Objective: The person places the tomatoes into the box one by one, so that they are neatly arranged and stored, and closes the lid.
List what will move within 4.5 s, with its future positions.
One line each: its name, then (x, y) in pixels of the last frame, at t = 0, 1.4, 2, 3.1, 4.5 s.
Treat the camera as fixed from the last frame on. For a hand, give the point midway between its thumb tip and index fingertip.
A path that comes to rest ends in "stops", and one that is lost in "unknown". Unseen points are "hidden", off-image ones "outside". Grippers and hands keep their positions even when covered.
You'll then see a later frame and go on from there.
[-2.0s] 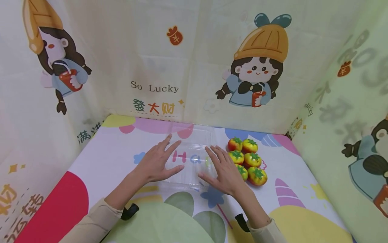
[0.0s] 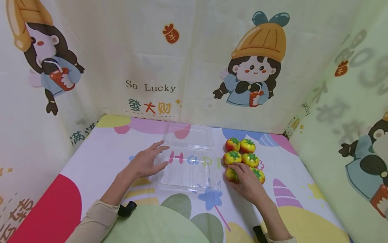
red-yellow tomato: (233, 174) (230, 171) (224, 164) (203, 157) (182, 159)
right hand: (230, 178) (229, 173) (222, 167) (200, 160) (178, 160)

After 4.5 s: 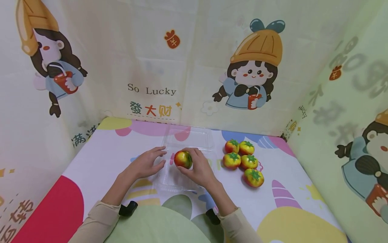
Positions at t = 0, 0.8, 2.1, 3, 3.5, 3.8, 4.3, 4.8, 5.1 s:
red-yellow tomato: (183, 160) (176, 160) stops
right hand: (179, 161) (173, 160) (179, 160) (193, 163) (203, 163) (207, 164) (214, 166) (224, 167) (230, 167)

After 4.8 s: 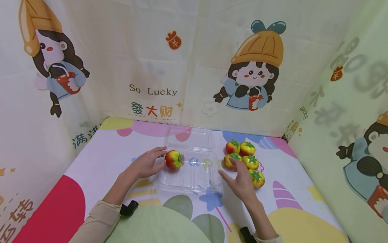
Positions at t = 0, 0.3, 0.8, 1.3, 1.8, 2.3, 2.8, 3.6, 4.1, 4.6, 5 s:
red-yellow tomato: (256, 179) (256, 179) (256, 179) (256, 179) (257, 177) (261, 178) (261, 178) (254, 173) (246, 168) (237, 164) (230, 161)
right hand: (225, 168) (231, 167) (241, 167) (249, 169) (255, 173) (259, 177) (260, 177) (253, 171) (244, 167) (236, 164) (228, 160)

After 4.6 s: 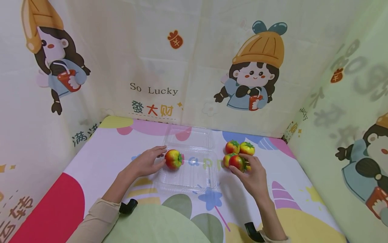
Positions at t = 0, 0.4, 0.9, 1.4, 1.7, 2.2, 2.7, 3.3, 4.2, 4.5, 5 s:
red-yellow tomato: (237, 163) (230, 161) (221, 160) (212, 162) (206, 164) (198, 167) (191, 169) (182, 172) (173, 175) stops
right hand: (236, 163) (228, 160) (219, 159) (208, 162) (202, 164) (194, 166) (187, 168) (177, 172) (169, 174) (170, 173) (176, 172)

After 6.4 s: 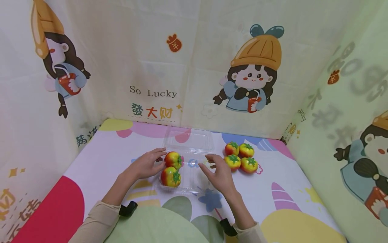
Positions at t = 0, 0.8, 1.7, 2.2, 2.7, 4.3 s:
right hand: (202, 163) (212, 162) (221, 160) (225, 160) (227, 159) (228, 164)

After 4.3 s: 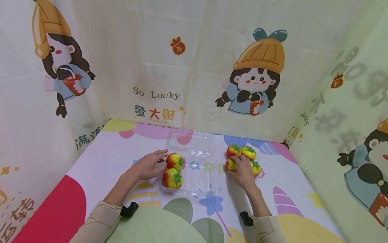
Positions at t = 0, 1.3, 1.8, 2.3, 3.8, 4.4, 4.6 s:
red-yellow tomato: (233, 165) (230, 162) (227, 160) (225, 157) (206, 160) (201, 161) (198, 162)
right hand: (230, 166) (227, 163) (225, 160) (221, 158) (203, 160) (198, 161) (196, 162)

